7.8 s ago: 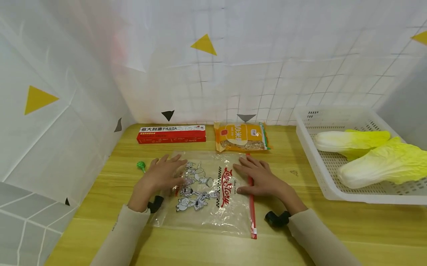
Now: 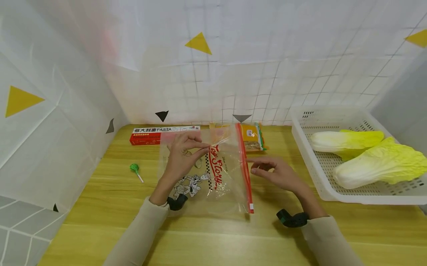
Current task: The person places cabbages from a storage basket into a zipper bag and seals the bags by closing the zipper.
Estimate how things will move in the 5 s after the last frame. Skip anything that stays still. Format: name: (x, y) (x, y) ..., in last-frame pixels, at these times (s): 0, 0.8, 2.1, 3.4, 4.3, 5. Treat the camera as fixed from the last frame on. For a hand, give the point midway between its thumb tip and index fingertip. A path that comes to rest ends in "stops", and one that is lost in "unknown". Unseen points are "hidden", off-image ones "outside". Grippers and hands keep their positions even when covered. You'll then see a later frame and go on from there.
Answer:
right hand: (253, 166) (276, 153) (349, 148) (379, 156) unknown

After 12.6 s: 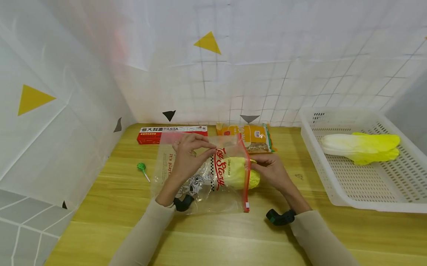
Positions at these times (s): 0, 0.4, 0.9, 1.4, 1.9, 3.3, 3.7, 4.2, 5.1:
clear Toy Story zipper bag: (201, 173) (203, 174) (199, 170) (196, 169) (196, 165) stops
larger napa cabbage: (225, 173) (212, 182) (206, 182) (203, 183) (205, 177) (207, 175) stops
left hand: (220, 149) (222, 149) (218, 145) (214, 141) stops
right hand: (250, 161) (238, 170) (234, 174) (231, 180) (239, 168) (265, 145) (287, 135) (328, 120) (362, 124)

